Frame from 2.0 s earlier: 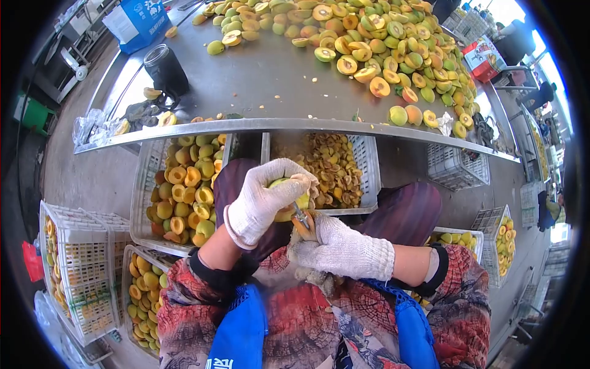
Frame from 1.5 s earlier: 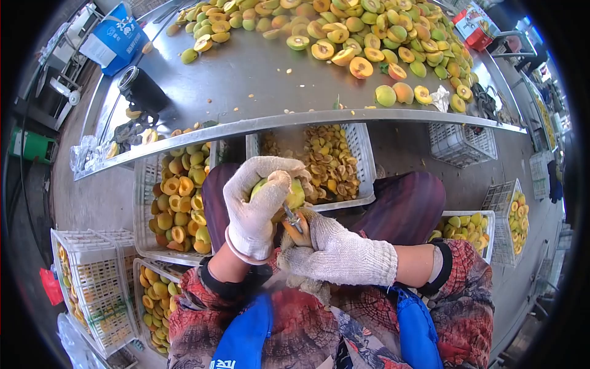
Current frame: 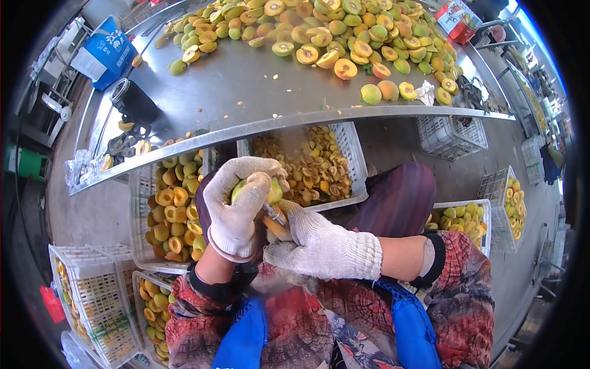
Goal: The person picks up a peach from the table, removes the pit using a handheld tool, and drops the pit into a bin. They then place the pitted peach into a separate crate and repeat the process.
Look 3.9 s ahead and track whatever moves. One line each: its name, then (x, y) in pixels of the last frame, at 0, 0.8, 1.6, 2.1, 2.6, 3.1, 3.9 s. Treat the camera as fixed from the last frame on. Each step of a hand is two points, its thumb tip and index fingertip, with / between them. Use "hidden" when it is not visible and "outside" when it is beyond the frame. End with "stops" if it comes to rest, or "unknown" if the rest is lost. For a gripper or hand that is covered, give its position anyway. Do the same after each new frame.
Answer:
wooden-handled pitting tool: (276, 221) (267, 230) (270, 205) (282, 175) (292, 168) (320, 147) (335, 132)
green peach half: (259, 191) (248, 198) (260, 172) (283, 146) (293, 143) (311, 137) (326, 124)
left hand: (265, 179)/(273, 165) (259, 192)/(269, 177) (261, 157)/(273, 154) (276, 129)/(286, 129) (279, 120)/(296, 129) (313, 122)/(316, 127) (318, 110)/(327, 112)
right hand: (267, 250)/(269, 223) (258, 261)/(268, 244) (262, 227)/(268, 210) (287, 186)/(288, 173) (298, 179)/(299, 168) (318, 160)/(312, 169) (334, 140)/(330, 154)

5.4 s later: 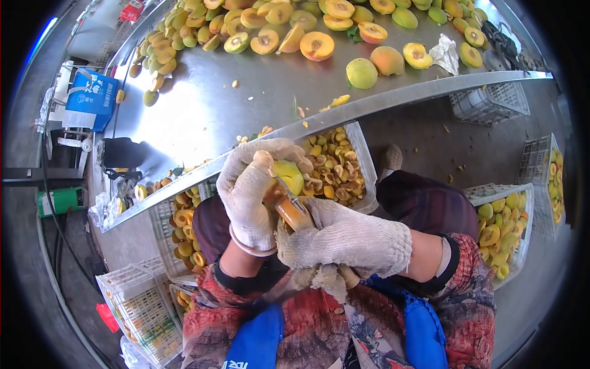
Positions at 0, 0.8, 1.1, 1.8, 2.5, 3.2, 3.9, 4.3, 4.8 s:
wooden-handled pitting tool: (293, 211) (287, 210) (288, 205) (296, 185) (282, 186) (309, 156) (328, 139) (303, 163) (292, 170)
green peach half: (284, 179) (282, 183) (281, 176) (180, 215) (219, 266) hidden hidden hidden hidden
red-blushed orange peach half: (316, 46) (316, 46) (316, 46) (316, 46) (316, 46) (316, 46) (290, 87) (279, 153) (268, 166)
left hand: (263, 158)/(284, 146) (272, 170)/(284, 161) (261, 157)/(274, 149) (153, 200)/(172, 191) (219, 273)/(217, 263) (296, 38)/(292, 6) (296, 74)/(287, 59) (243, 127)/(270, 125) (236, 141)/(258, 133)
right hand: (282, 253)/(281, 250) (292, 226)/(298, 209) (297, 219)/(299, 204) (304, 206)/(298, 175) (289, 212)/(281, 190) (308, 181)/(311, 150) (312, 167)/(325, 139) (301, 189)/(306, 163) (302, 190)/(303, 168)

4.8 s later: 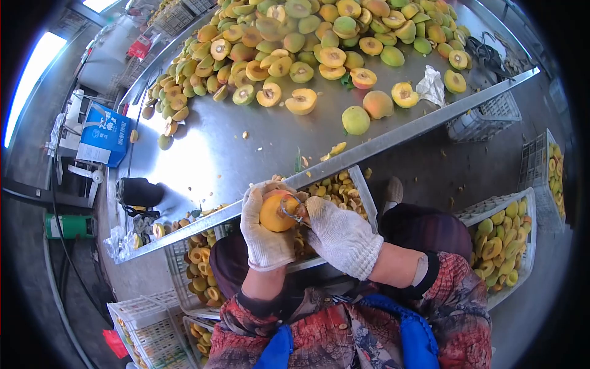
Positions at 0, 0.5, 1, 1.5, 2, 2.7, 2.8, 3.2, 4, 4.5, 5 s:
wooden-handled pitting tool: (299, 214) (299, 217) (292, 231) (293, 238) (294, 247) (294, 246) (294, 247) (294, 252) (292, 251) (294, 242) (296, 242)
red-blushed orange peach half: (278, 211) (281, 215) (280, 225) (282, 228) (287, 231) (290, 231) (290, 231) (290, 232) (284, 233) (283, 223) (286, 226)
left hand: (252, 192)/(270, 185) (254, 197)/(274, 187) (254, 207)/(273, 200) (263, 213)/(278, 205) (281, 208)/(294, 212) (283, 209)/(292, 210) (283, 207)/(293, 210) (294, 212)/(299, 217) (275, 213)/(290, 215) (278, 213)/(286, 204) (287, 214)/(294, 206)
right hand: (308, 230)/(308, 211) (310, 240)/(307, 217) (301, 253)/(297, 231) (296, 259)/(297, 241) (296, 266)/(294, 249) (296, 267)/(297, 250) (296, 270)/(297, 252) (294, 271)/(296, 255) (288, 275)/(297, 271) (292, 255)/(294, 244) (290, 264)/(293, 255)

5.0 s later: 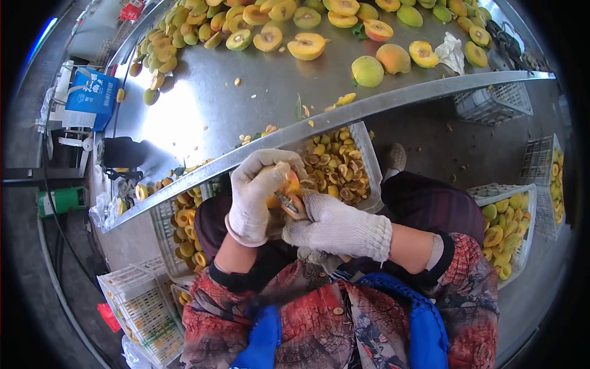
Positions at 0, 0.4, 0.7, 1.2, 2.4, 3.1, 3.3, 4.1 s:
wooden-handled pitting tool: (293, 206) (297, 214) (292, 211) (295, 202) (305, 202) (304, 201) (300, 202) hidden
red-blushed orange peach half: (281, 185) (283, 186) (276, 187) (276, 171) (288, 171) (298, 167) (294, 166) (247, 193)
left hand: (284, 170)/(293, 161) (281, 182)/(297, 165) (262, 181)/(283, 162) (269, 173)/(280, 139) (293, 162)/(300, 146) (280, 147)/(298, 133) (270, 145)/(291, 132) (217, 160)/(267, 165)
right hand: (284, 233)/(289, 221) (286, 246)/(284, 245) (289, 240)/(281, 238) (298, 228)/(281, 231) (298, 238)/(300, 234) (292, 240)/(290, 236) (286, 233)/(284, 221) (330, 167)/(332, 158)

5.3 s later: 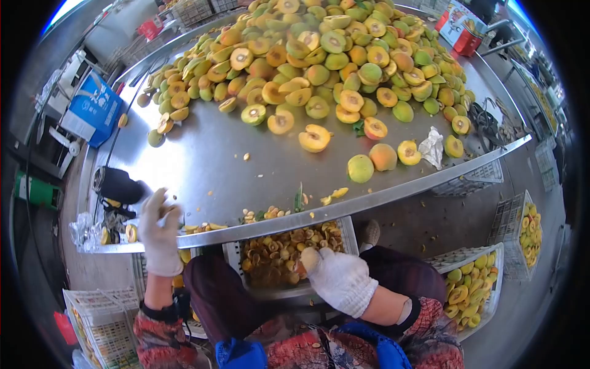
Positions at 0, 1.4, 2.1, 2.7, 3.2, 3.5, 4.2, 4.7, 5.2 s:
wooden-handled pitting tool: (302, 267) (304, 250) (302, 256) (303, 254) (293, 264) (295, 271) (293, 277) (295, 285) (296, 294)
yellow peach half: (314, 138) (295, 239) (302, 247) (299, 245) (299, 254) (299, 257) (302, 258) (295, 262) (291, 271)
left hand: (173, 211)/(164, 191) (270, 225)/(296, 211) (292, 237)/(303, 223) (274, 237)/(294, 217) (282, 254)/(292, 224) (284, 251)/(298, 228) (303, 255)/(306, 235) (320, 269)/(311, 249) (288, 273)/(306, 263)
right hand: (307, 269)/(315, 262) (307, 271)/(303, 252) (298, 274)/(301, 262) (303, 271)/(304, 256) (295, 284)/(294, 269) (295, 294)/(296, 280) (290, 299)/(289, 281) (291, 306)/(290, 298) (293, 318)/(288, 320)

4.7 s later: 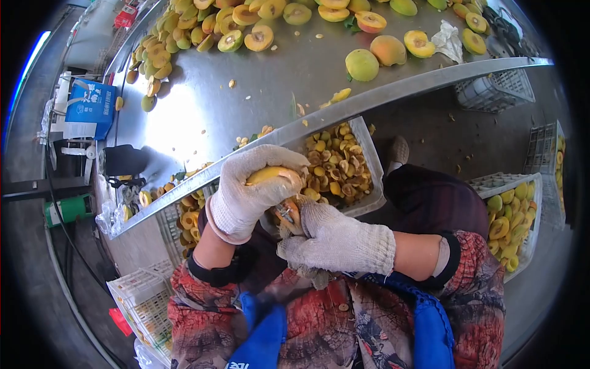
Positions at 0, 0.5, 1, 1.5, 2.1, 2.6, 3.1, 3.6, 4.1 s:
wooden-handled pitting tool: (289, 215) (283, 226) (284, 212) hidden hidden hidden hidden (289, 176) (290, 186)
yellow peach half: (274, 182) (264, 194) (269, 186) (265, 198) (189, 214) hidden hidden hidden hidden
yellow-green peach half: (361, 65) (361, 65) (361, 65) (361, 65) (361, 65) (361, 65) (301, 56) (264, 168) (273, 178)
left hand: (302, 186)/(300, 162) (245, 194)/(293, 182) (228, 161)/(283, 162) (257, 158)/(276, 171) (168, 199)/(186, 196) (346, 75)/(335, 35) (289, 26)/(312, 29) (217, 142)/(266, 134) (236, 152)/(277, 150)
right hand: (283, 244)/(288, 232) (276, 261)/(278, 262) (287, 226)/(288, 210) (301, 199)/(290, 179) (302, 189)/(299, 173) (320, 212)/(322, 206) (338, 196)/(333, 189) (294, 201)/(291, 174) (292, 206)/(289, 184)

